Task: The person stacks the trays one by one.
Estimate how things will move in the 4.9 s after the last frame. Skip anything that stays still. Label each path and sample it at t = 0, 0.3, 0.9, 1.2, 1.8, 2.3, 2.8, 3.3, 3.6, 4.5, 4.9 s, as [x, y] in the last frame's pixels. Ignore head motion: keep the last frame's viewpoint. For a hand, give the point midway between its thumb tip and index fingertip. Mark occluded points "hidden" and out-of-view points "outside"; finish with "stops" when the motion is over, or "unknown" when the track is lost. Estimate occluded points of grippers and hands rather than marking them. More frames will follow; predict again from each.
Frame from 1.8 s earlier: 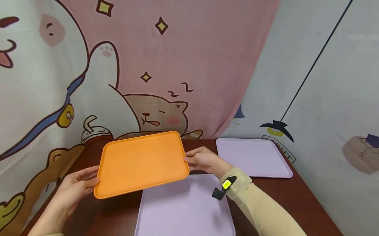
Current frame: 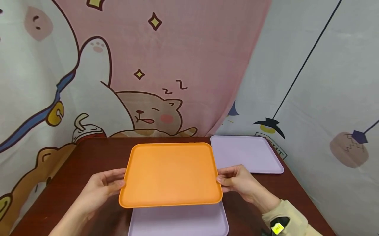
orange tray: [171, 173] [174, 176] [177, 180] [178, 183] [179, 186] [179, 190] [179, 195] [178, 200] stops
left hand: [129, 177] [133, 179] [137, 183] [138, 185] [139, 188] [139, 192] [140, 197] [140, 202] [140, 204] [140, 206] [140, 208]
right hand: [219, 176] [222, 179] [224, 186] [226, 188] [227, 191] [227, 195] [227, 199] [226, 204] [227, 206] stops

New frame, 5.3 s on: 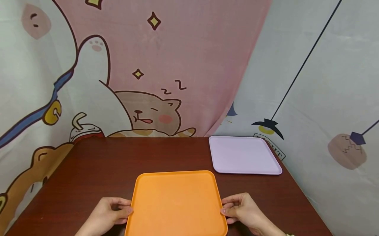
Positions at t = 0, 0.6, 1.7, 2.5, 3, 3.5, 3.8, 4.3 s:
left hand: [137, 208] [136, 207] [161, 186] [201, 171] [219, 165] [220, 160] [219, 159] [218, 162]
right hand: [225, 209] [225, 209] [252, 189] [289, 168] [289, 165] [285, 164] [285, 164] [285, 167]

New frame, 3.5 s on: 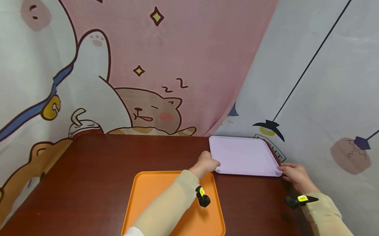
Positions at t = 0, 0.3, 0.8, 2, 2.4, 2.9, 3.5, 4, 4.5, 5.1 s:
light purple tray: [245, 155] [245, 156] [245, 158] [247, 156] [242, 157] [236, 160] [225, 163] [216, 166] [211, 168] [203, 172]
left hand: [220, 160] [219, 159] [218, 162] [214, 155] [209, 155] [201, 156] [189, 161] [180, 163] [174, 168] [165, 173]
right hand: [285, 166] [285, 166] [285, 169] [288, 171] [284, 172] [278, 176] [268, 179] [262, 181] [258, 182] [250, 183]

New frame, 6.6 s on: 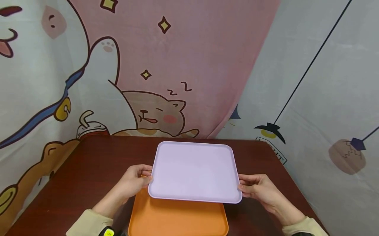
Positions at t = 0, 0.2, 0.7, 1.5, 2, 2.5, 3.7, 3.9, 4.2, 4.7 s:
light purple tray: [195, 171] [194, 171] [191, 173] [185, 179] [183, 186] [181, 193] [180, 199] stops
left hand: [158, 174] [155, 175] [153, 179] [147, 186] [144, 192] [142, 199] [139, 206] [139, 207] [140, 208] [139, 210]
right hand: [241, 182] [239, 181] [237, 182] [232, 186] [230, 193] [228, 200] [227, 207] [228, 208] stops

